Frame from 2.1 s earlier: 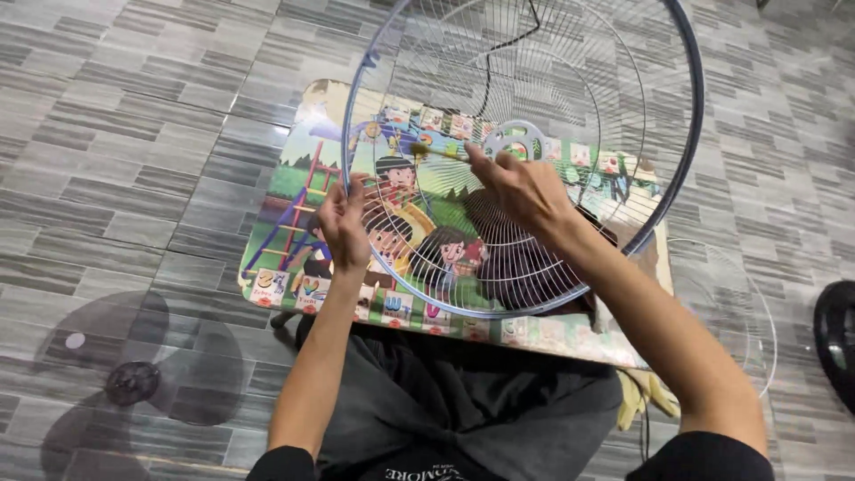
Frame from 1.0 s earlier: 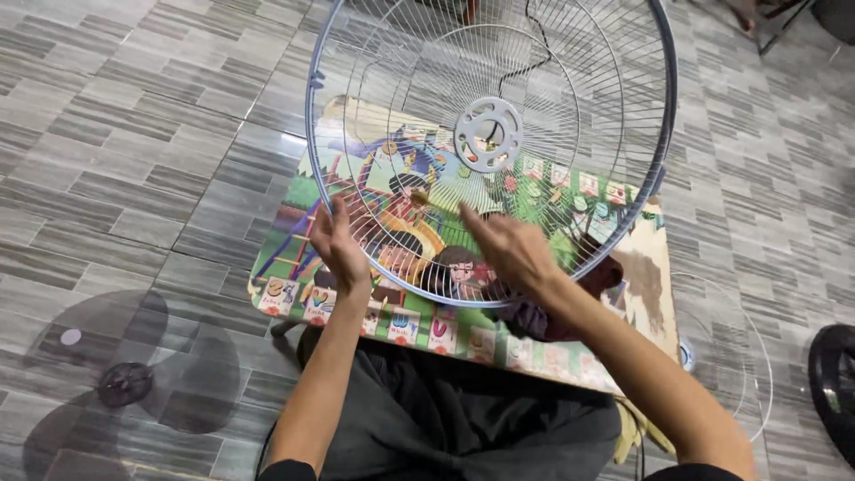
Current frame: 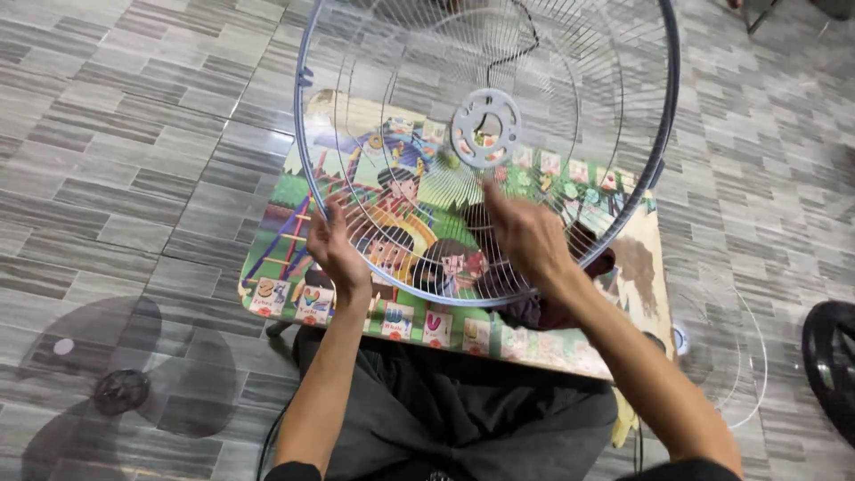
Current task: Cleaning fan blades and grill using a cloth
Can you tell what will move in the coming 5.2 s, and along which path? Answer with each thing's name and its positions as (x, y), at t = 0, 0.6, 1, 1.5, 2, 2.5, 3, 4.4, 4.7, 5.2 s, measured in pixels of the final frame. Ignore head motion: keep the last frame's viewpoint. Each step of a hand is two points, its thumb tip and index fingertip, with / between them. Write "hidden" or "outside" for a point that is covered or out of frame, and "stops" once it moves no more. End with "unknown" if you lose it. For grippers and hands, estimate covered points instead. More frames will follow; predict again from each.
round wire fan grill with blue rim: (486, 126) (489, 143) (509, 159) (514, 153) (490, 122) (486, 116) (500, 112) (472, 103) (480, 94) (493, 103)
yellow and white toothbrush: (473, 174) (512, 163) (453, 154) (434, 151) (463, 224) (453, 230) (533, 202) (574, 155) (558, 160) (546, 187)
left hand: (327, 211)/(339, 211) (333, 215)/(344, 218) (347, 223)/(356, 222) (356, 217)/(366, 217) (311, 200)/(321, 195) (344, 230)/(341, 221) (339, 226)/(342, 217) (343, 238)/(346, 235) (351, 237)/(348, 236) (364, 242)/(358, 238)
right hand: (487, 197)/(480, 173) (520, 169)/(515, 151) (485, 171)/(490, 157) (476, 165)/(476, 145) (525, 204)/(487, 197) (508, 233)/(498, 224) (538, 201)/(572, 206) (569, 183)/(583, 201) (542, 205)/(552, 215) (543, 218)/(554, 236)

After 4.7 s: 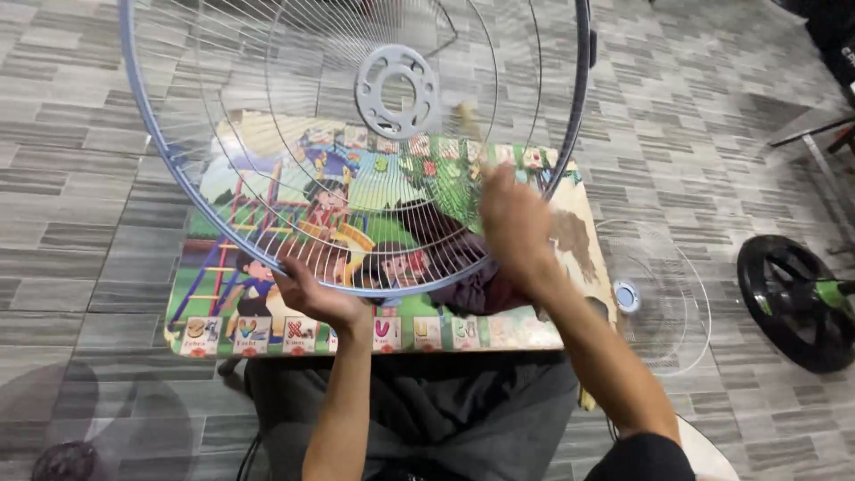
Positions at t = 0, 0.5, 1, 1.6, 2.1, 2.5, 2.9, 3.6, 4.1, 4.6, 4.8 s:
round wire fan grill with blue rim: (393, 90) (409, 96) (413, 95) (421, 98) (441, 120) (463, 114) (435, 111) (438, 124) (459, 126) (461, 134) (453, 134)
yellow and white toothbrush: (481, 144) (476, 172) (521, 150) (517, 91) (489, 122) (396, 105) (490, 34) (435, 51) (425, 130) (431, 166) (430, 128)
left hand: (286, 257)/(285, 256) (302, 259)/(298, 256) (308, 259)/(312, 257) (320, 266)/(308, 269) (337, 273)/(328, 265) (349, 260)/(325, 252) (337, 266)/(307, 254) (315, 269)/(328, 276) (317, 264)/(321, 258) (304, 273)/(320, 277) (303, 272)/(312, 258)
right hand: (473, 190)/(486, 199) (477, 203)/(492, 219) (498, 185)/(501, 212) (492, 146)/(497, 151) (467, 140)/(463, 169) (406, 144)/(412, 164) (474, 103)/(479, 114) (443, 106)/(453, 107) (438, 118)/(472, 145) (458, 162)/(489, 165) (462, 117)/(498, 129)

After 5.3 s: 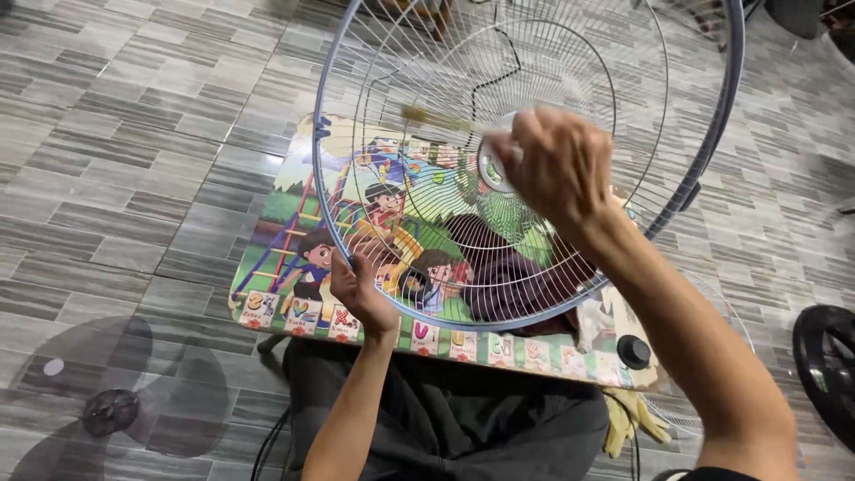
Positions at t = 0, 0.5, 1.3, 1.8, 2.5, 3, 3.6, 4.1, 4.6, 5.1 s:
round wire fan grill with blue rim: (517, 147) (502, 152) (486, 134) (521, 155) (506, 159) (513, 165) (504, 162) (499, 146) (488, 146) (485, 132)
yellow and white toothbrush: (457, 124) (459, 123) (471, 195) (486, 132) (491, 136) (533, 98) (440, 157) (462, 172) (548, 145) (530, 143)
left hand: (358, 251)/(368, 261) (346, 241)/(356, 246) (318, 236)/(333, 233) (348, 240)/(359, 246) (338, 238)/(348, 243) (339, 243)/(353, 249) (353, 261)/(361, 259) (348, 263)/(354, 258) (341, 262)/(341, 259) (339, 262)/(346, 266)
right hand: (488, 137)/(531, 144) (496, 149)/(519, 160) (505, 210)/(527, 210) (501, 139)/(541, 154) (554, 174)/(566, 181) (559, 150)/(567, 157) (493, 160)/(504, 184) (510, 176)/(516, 195) (549, 173)/(567, 205) (534, 183)/(550, 210)

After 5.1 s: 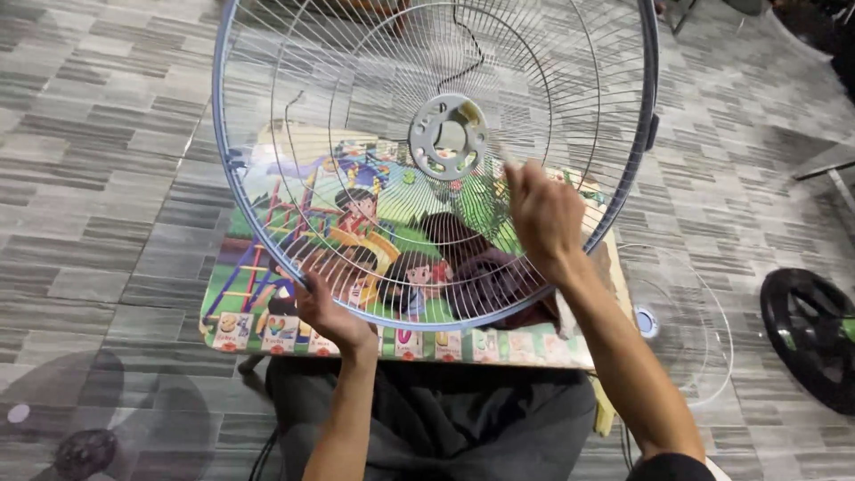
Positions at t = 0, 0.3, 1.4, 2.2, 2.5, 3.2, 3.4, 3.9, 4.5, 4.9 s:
round wire fan grill with blue rim: (446, 135) (444, 140) (433, 131) (436, 130) (442, 126) (416, 135) (423, 135) (447, 132) stops
yellow and white toothbrush: (492, 143) (484, 157) (449, 146) (522, 76) (395, 72) (506, 99) (480, 191) (536, 158) (549, 176) (533, 187)
left hand: (311, 276)/(318, 279) (307, 272)/(306, 276) (313, 282)/(314, 283) (330, 275)/(328, 271) (344, 270)/(326, 261) (293, 273)/(294, 271) (285, 264)/(300, 268) (292, 251)/(309, 261) (283, 239)/(304, 245) (283, 254)/(295, 246)
right hand: (499, 182)/(517, 207) (501, 175)/(518, 205) (486, 161)/(500, 190) (518, 106)/(512, 148) (401, 114)/(407, 138) (510, 137)/(529, 160) (501, 197)/(524, 210) (557, 176)/(585, 193) (581, 169)/(603, 175) (565, 180)/(586, 170)

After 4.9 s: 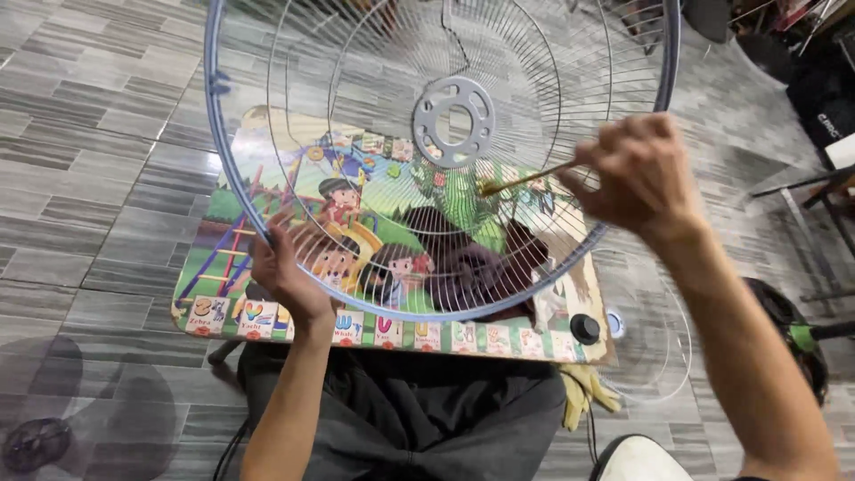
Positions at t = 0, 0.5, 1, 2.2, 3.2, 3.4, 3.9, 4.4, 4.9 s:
round wire fan grill with blue rim: (453, 119) (454, 122) (491, 142) (501, 159) (495, 142) (502, 148) (487, 134) (477, 147) (463, 132)
yellow and white toothbrush: (532, 178) (530, 171) (493, 132) (440, 170) (499, 79) (551, 56) (536, 59) (521, 49) (564, 122)
left hand: (272, 227)/(284, 220) (289, 227)/(308, 241) (310, 226)/(320, 223) (313, 233)/(331, 245) (338, 259)/(341, 245) (344, 261)/(345, 250) (339, 264)/(339, 260) (322, 267)/(331, 255) (304, 246)/(296, 244)
right hand: (564, 172)/(586, 163) (549, 174)/(583, 184) (511, 134)/(548, 151) (462, 161)/(497, 179) (488, 113)/(491, 151) (511, 102)/(502, 138) (521, 97)/(515, 135) (524, 94)/(511, 130) (558, 161)/(566, 190)

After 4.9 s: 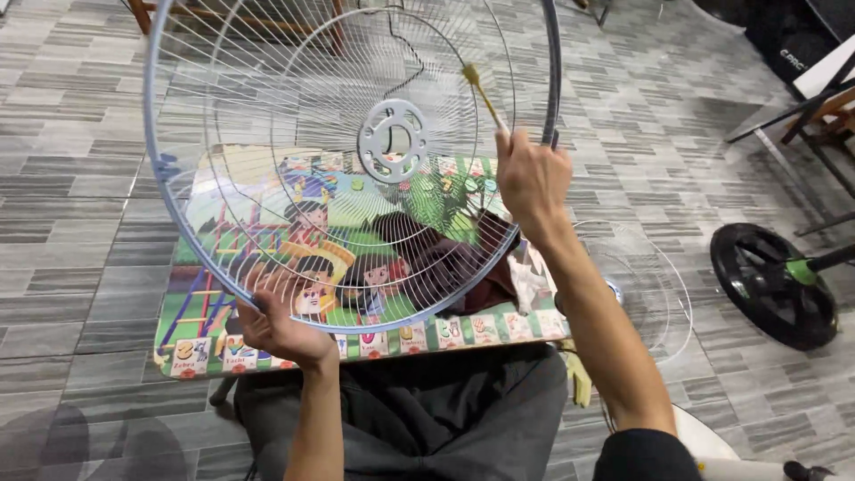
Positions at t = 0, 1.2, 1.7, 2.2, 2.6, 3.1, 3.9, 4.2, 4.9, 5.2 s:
round wire fan grill with blue rim: (387, 139) (341, 95) (386, 96) (389, 122) (433, 141) (431, 159) (441, 167) (417, 176) (412, 148) (422, 156)
yellow and white toothbrush: (490, 107) (418, 226) (460, 203) (382, 221) (351, 202) (336, 223) (336, 204) (393, 245) (390, 224) (404, 229)
left hand: (258, 281)/(253, 281) (218, 286)/(224, 280) (228, 278)/(251, 273) (230, 276)/(247, 267) (259, 270)/(276, 255) (264, 262)/(280, 255) (260, 247)/(276, 235) (255, 252)/(265, 247) (245, 273)/(263, 251) (263, 268)/(270, 246)
right hand: (493, 145)/(511, 170) (451, 215)/(468, 226) (480, 203)/(496, 189) (403, 210)/(425, 207) (387, 180)/(408, 182) (409, 134)/(405, 167) (375, 209)/(418, 205) (417, 234)/(434, 226) (410, 214)/(433, 205) (423, 216)/(448, 207)

